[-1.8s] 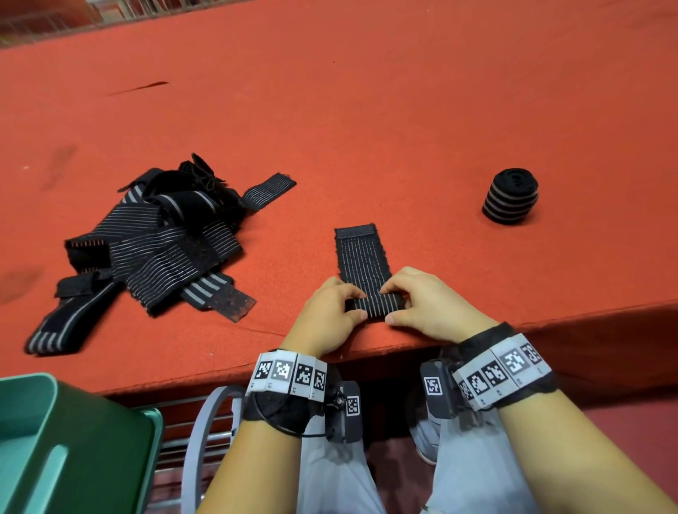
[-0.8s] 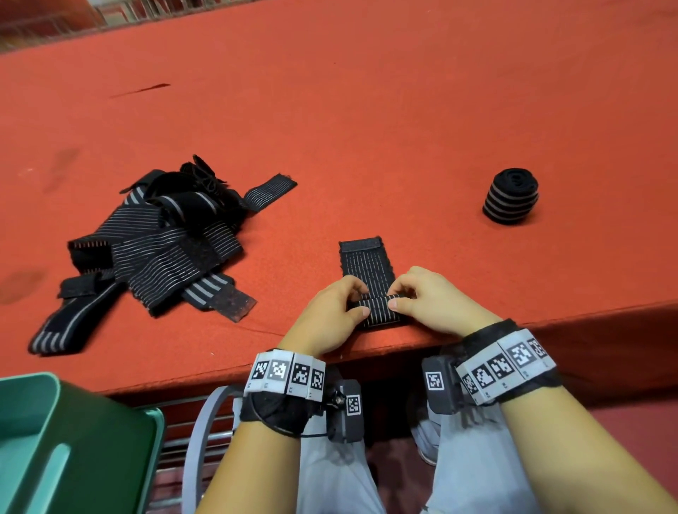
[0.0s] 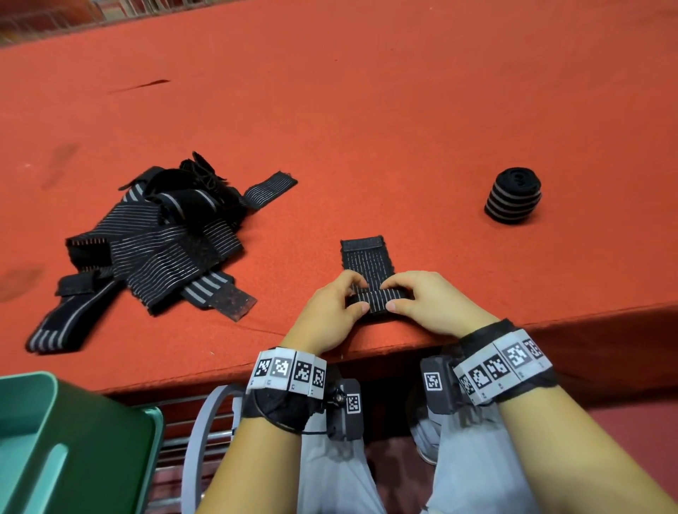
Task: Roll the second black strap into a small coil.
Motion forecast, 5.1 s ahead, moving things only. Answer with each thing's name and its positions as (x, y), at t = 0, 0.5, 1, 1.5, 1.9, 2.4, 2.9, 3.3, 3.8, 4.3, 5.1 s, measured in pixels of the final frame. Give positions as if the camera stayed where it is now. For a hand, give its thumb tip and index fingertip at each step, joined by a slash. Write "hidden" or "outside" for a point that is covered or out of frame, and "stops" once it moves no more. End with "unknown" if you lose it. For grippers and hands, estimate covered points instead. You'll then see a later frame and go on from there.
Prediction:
black pinstriped elastic strap: (371, 280) (372, 291) (373, 291) (372, 288) (372, 285) (375, 300) (376, 302) (374, 296) (376, 296) (376, 295) (375, 288)
left hand: (367, 303)/(368, 288) (376, 327)/(371, 304) (374, 321)/(376, 301) (373, 318)/(373, 292) (369, 301)/(368, 286) (371, 318)/(369, 298) (369, 308)/(367, 298) (369, 310)/(364, 286) (368, 307)/(363, 290) (371, 306)/(369, 284) (365, 284)/(367, 271)
right hand: (386, 304)/(378, 289) (389, 307)/(386, 298) (385, 312)/(375, 298) (385, 306)/(382, 291) (386, 308)/(376, 287) (389, 311)/(383, 292) (389, 322)/(382, 294) (384, 303)/(376, 284) (387, 304)/(385, 282) (381, 290)/(377, 276) (379, 293)/(377, 277)

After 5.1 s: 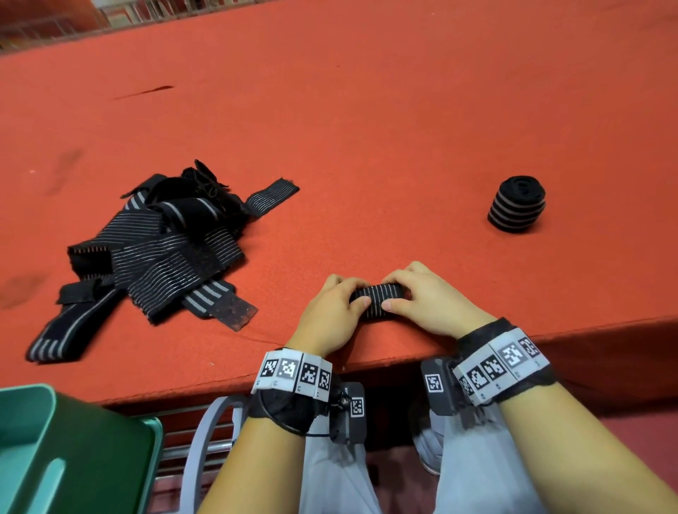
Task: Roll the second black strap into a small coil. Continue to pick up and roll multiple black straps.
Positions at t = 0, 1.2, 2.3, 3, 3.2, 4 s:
black pinstriped elastic strap: (377, 300) (424, 235) (492, 181) (499, 177) stops
black pinstriped elastic strap: (183, 273) (183, 273) (183, 273) (183, 273) (183, 273) (194, 265)
left hand: (368, 294)/(369, 281) (423, 252)/(426, 227) (485, 203)/(487, 183) (408, 212)/(407, 187) (331, 232)/(332, 208) (171, 264)/(172, 254)
right hand: (381, 304)/(379, 287) (424, 232)/(424, 215) (492, 172)/(481, 167) (427, 170)/(419, 154) (358, 197)/(352, 175) (211, 261)/(185, 247)

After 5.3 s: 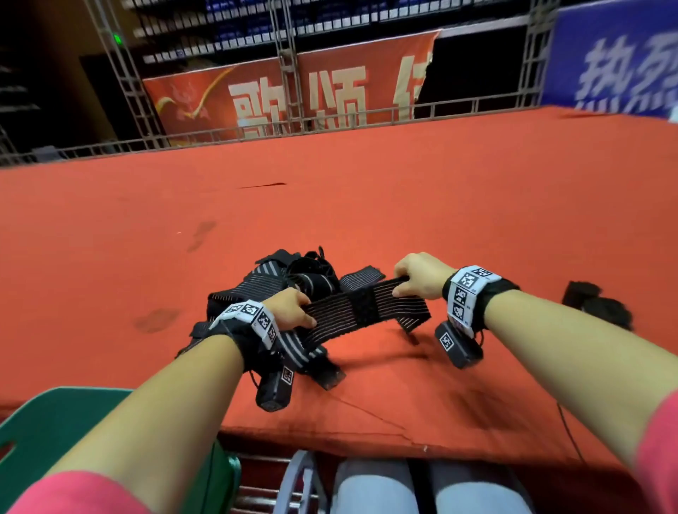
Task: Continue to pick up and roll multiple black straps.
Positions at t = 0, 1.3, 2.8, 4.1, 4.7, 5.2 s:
black pinstriped elastic strap: (360, 308) (428, 344) (447, 383) (434, 396) stops
black pinstriped elastic strap: (265, 294) (265, 294) (265, 294) (265, 294) (300, 303) (312, 294)
left hand: (314, 322)/(311, 317) (331, 354)/(325, 350) (349, 386)/(351, 380) (277, 320)/(285, 316) (303, 306)/(297, 301) (306, 291)/(305, 290)
right hand: (394, 292)/(400, 288) (551, 335)/(549, 335) (573, 391)/(545, 383) (352, 308)/(341, 303) (322, 304)/(315, 299) (334, 300)/(319, 279)

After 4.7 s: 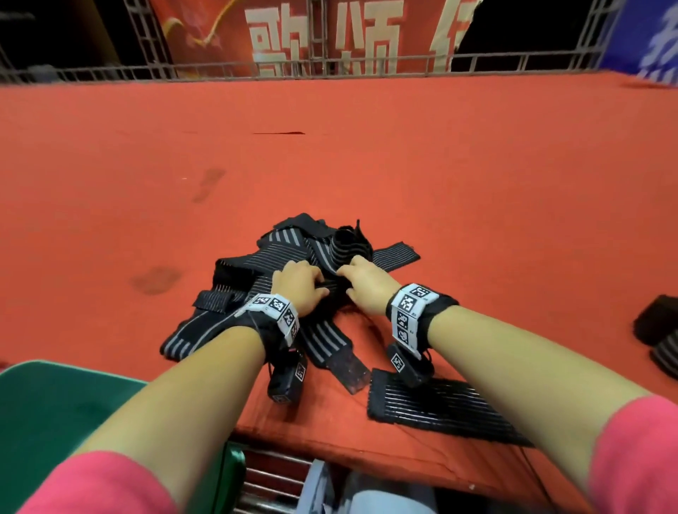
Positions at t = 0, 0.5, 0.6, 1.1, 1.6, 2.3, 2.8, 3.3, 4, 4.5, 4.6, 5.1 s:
black pinstriped elastic strap: (326, 286) (345, 278) (349, 279) (335, 303) (346, 293) (360, 282) (339, 298) (346, 288) (378, 274) (426, 279) (432, 280) (486, 296)
left hand: (327, 287)/(320, 279) (334, 272)/(333, 271) (341, 276)/(343, 274) (325, 311)/(323, 300) (316, 297)/(317, 291) (314, 277)/(319, 279) (325, 276)/(331, 277) (329, 297)/(321, 283) (326, 295)/(314, 287) (335, 277)/(338, 276) (334, 273)/(338, 270) (355, 259)/(355, 264)
right hand: (352, 288)/(343, 280) (366, 285)/(350, 258) (357, 289)/(339, 256) (348, 296)/(352, 297) (371, 278)/(372, 278) (415, 267)/(412, 267) (329, 324)/(343, 303) (375, 275)/(378, 288) (436, 253)/(427, 265) (488, 275)/(481, 279) (502, 285)/(485, 283) (559, 297)/(562, 293)

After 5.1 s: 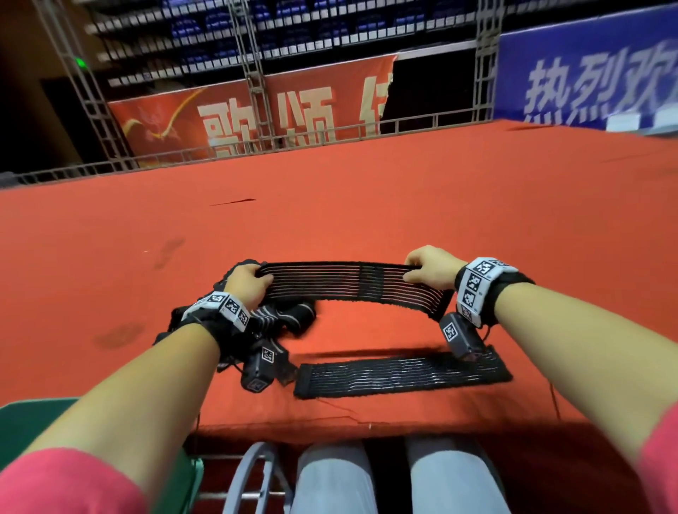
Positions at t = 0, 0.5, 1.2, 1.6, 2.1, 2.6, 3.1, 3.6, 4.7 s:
black pinstriped elastic strap: (347, 282) (372, 318) (394, 361) (405, 343) (409, 314) (399, 326) (383, 343) (401, 368) (399, 371)
left hand: (270, 279)/(270, 282) (273, 308)/(270, 308) (328, 313)/(330, 313) (388, 303)/(391, 298) (389, 282)/(376, 302) (387, 299)/(389, 300) (301, 336)/(296, 324) (307, 368)/(307, 366) (308, 378)/(292, 374)
right hand: (404, 277)/(404, 274) (475, 316)/(472, 316) (466, 314)/(461, 308) (414, 306)/(408, 283) (411, 284)/(419, 280) (394, 299)/(406, 298) (459, 291)/(468, 293) (488, 349)/(491, 339) (496, 362)/(495, 352)

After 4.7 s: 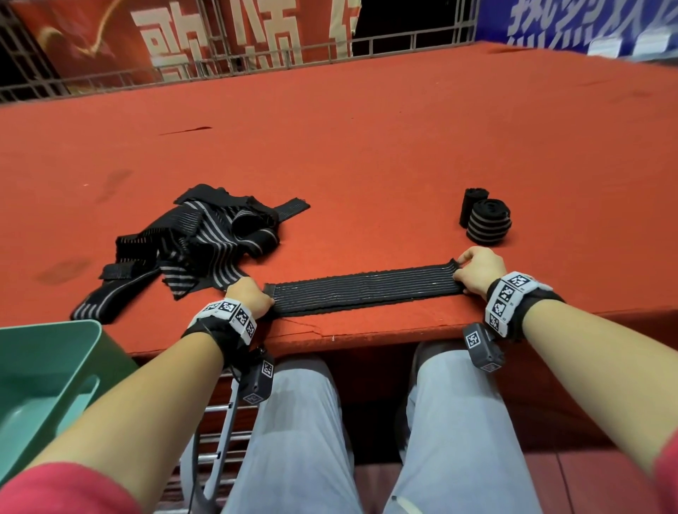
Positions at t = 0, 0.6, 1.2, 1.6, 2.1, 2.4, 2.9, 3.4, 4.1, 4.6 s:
black pinstriped elastic strap: (363, 289) (360, 289) (365, 280) (361, 283) (361, 274) (359, 241) (354, 242) (362, 249) (361, 272) (357, 275)
left hand: (273, 301)/(256, 298) (268, 292)/(259, 300) (274, 268)/(279, 251) (275, 280)/(278, 269) (281, 242)/(279, 222) (304, 205)/(312, 196) (326, 218)/(329, 203) (342, 264)/(347, 253) (366, 311)/(371, 312) (358, 317)/(364, 319)
right hand: (458, 275)/(457, 266) (450, 281)/(455, 280) (446, 265)/(443, 254) (447, 270)/(439, 257) (428, 231)/(423, 218) (403, 207)/(394, 188) (386, 221)/(379, 207) (417, 252)/(396, 241) (397, 321)/(390, 314) (382, 328)/(378, 323)

